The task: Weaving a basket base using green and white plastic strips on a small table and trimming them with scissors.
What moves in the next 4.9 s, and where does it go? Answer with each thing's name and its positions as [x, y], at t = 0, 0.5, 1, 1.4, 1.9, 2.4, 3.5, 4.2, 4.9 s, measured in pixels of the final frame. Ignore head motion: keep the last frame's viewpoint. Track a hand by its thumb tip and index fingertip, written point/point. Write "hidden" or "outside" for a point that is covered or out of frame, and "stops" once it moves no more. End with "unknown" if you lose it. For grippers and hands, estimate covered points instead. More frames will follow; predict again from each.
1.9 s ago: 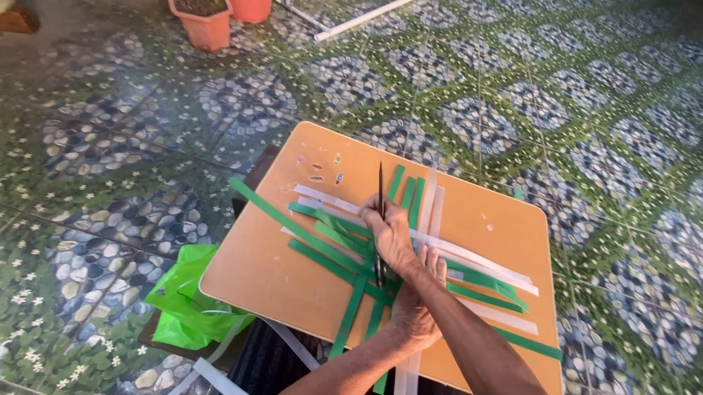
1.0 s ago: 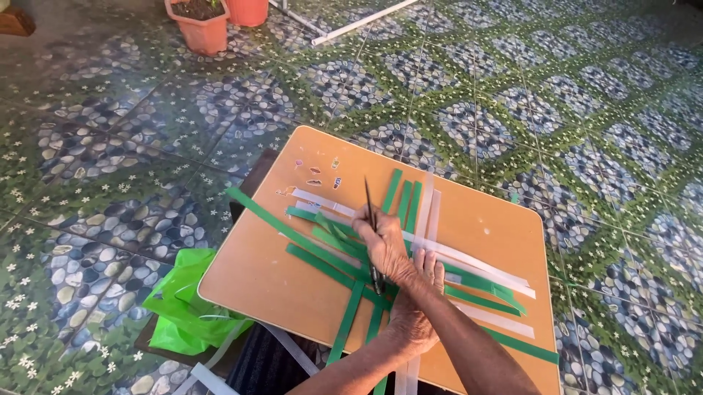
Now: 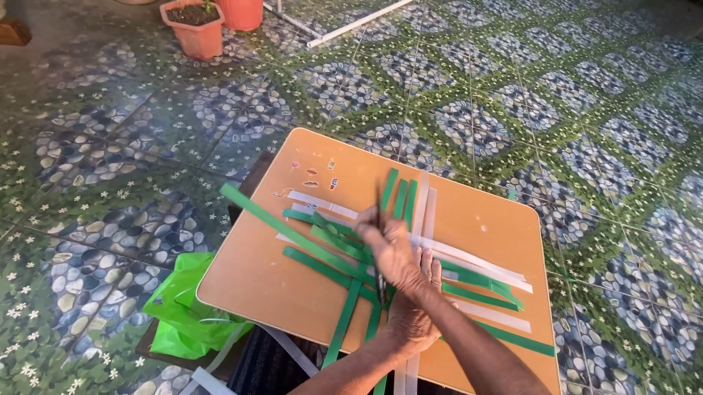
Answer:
black scissors: [380, 241] [342, 219] [341, 218] [336, 213] [479, 263] outside [541, 336] [548, 339] [548, 339]
woven green and white strips: [393, 263] [393, 263] [393, 263] [393, 263] [393, 263] [393, 263] [393, 263] [393, 263] [372, 253]
left hand: [458, 302]/[439, 260] [451, 306]/[435, 269] [441, 310]/[428, 276] [446, 307]/[434, 273] [456, 304]/[438, 266] [464, 304]/[444, 259] [460, 304]/[442, 263] [460, 296]/[448, 260] [357, 262]/[367, 244]
right hand: [364, 229]/[357, 232] [321, 209]/[316, 213] [317, 210]/[312, 215] [311, 211]/[306, 216] [443, 235]/[441, 242] outside [536, 315]/[542, 314] [599, 347]/[605, 348] [496, 311]/[497, 300]

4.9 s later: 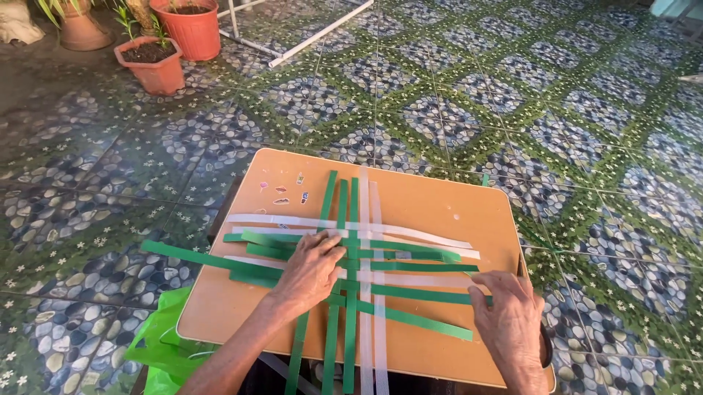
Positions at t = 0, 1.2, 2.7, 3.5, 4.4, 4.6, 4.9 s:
green plastic strip: [314, 263] [314, 263] [314, 263] [314, 263] [314, 263] [314, 263] [336, 272]
woven green and white strips: [350, 257] [362, 253] stops
left hand: [335, 268]/[342, 249] [345, 284]/[347, 239] [344, 259]/[347, 248] [345, 260]/[346, 250] [329, 259]/[332, 258] [332, 293]/[320, 286] [323, 306]/[315, 285]
right hand: [473, 292]/[472, 281] [380, 271]/[381, 234] [376, 255]/[380, 243] [373, 263]/[373, 255] [364, 266]/[365, 254] [363, 268]/[365, 250] [365, 266]/[365, 248]

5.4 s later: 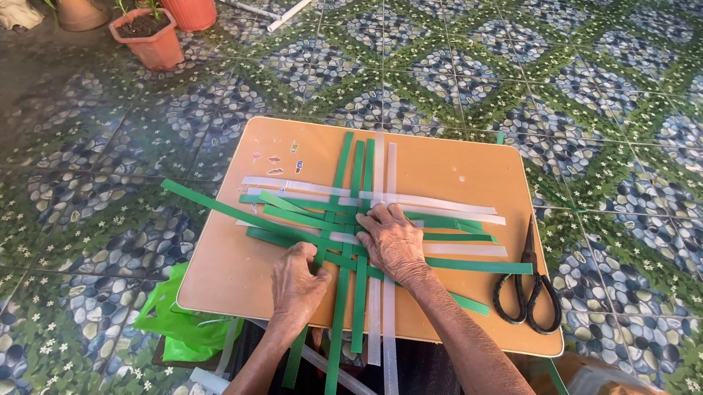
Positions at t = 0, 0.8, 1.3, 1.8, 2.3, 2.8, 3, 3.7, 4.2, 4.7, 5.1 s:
left hand: [321, 272]/[316, 258] [318, 277]/[315, 249] [326, 281]/[322, 251] [325, 283]/[324, 253] [327, 283]/[325, 256] [332, 256]/[330, 249] [326, 213]/[332, 216] [329, 203]/[328, 210] [325, 201]/[318, 199] [328, 212]/[332, 211] [324, 234]/[324, 220]
right hand: [362, 235]/[361, 219] [352, 235]/[350, 207] stops

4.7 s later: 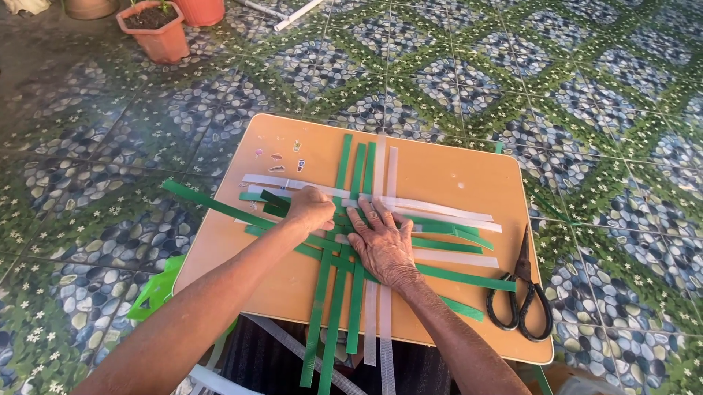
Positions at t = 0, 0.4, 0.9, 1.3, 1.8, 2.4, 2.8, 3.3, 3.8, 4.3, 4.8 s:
left hand: [329, 210]/[333, 211] [324, 232]/[324, 218] [320, 257]/[324, 223] [322, 260]/[325, 220] [326, 215]/[328, 211] [343, 172]/[340, 168] [340, 174]/[338, 173] [339, 175]/[338, 174] [347, 183]/[346, 184] [366, 243]/[362, 216] [373, 243]/[362, 217]
right hand: [351, 236]/[349, 211] [352, 236]/[350, 211] [351, 235]/[349, 211] [351, 236]/[348, 211] [350, 236]/[348, 210] [352, 237]/[349, 210] [352, 237]/[348, 210] [351, 237]/[348, 210] [350, 238]/[348, 211] [383, 223]/[374, 198] [384, 213]/[389, 196]

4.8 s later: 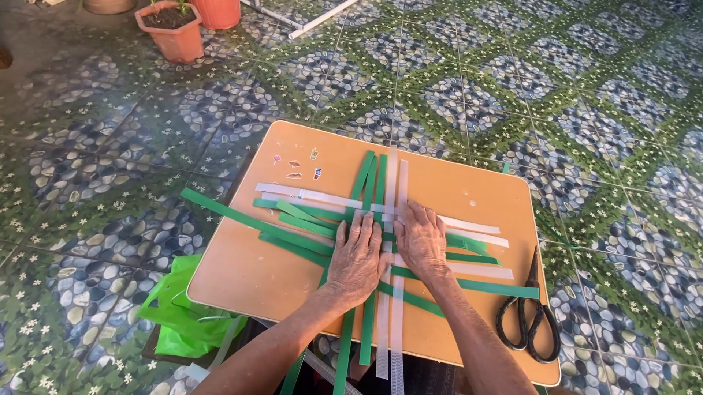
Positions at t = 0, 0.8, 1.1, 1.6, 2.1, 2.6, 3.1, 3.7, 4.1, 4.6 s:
left hand: [388, 254]/[378, 227] [332, 287]/[317, 259] [325, 300]/[317, 275] [326, 282]/[330, 272] [335, 284]/[340, 294] [337, 285]/[341, 292] [334, 285]/[335, 295] [340, 253]/[343, 239] [346, 240]/[339, 233] [350, 229]/[339, 233]
right hand: [396, 225]/[402, 209] [366, 224]/[361, 203] stops

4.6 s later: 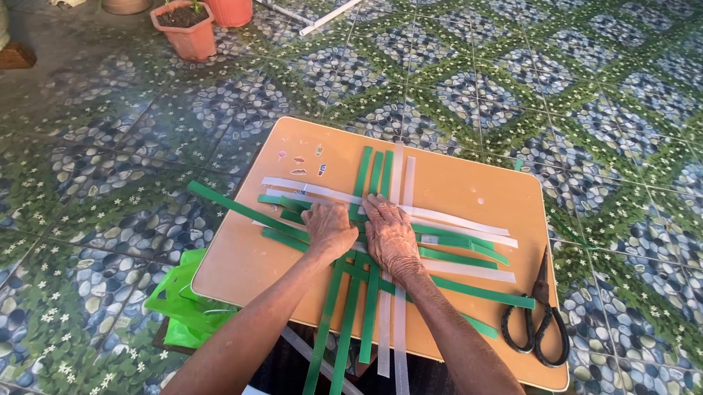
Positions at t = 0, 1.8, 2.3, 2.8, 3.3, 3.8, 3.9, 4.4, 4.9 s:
left hand: [353, 228]/[342, 232] [355, 297]/[358, 304] [364, 314]/[376, 309] [355, 322]/[366, 317] [360, 333]/[372, 328] [340, 327]/[351, 323] [335, 328]/[346, 322] outside/[278, 378] outside

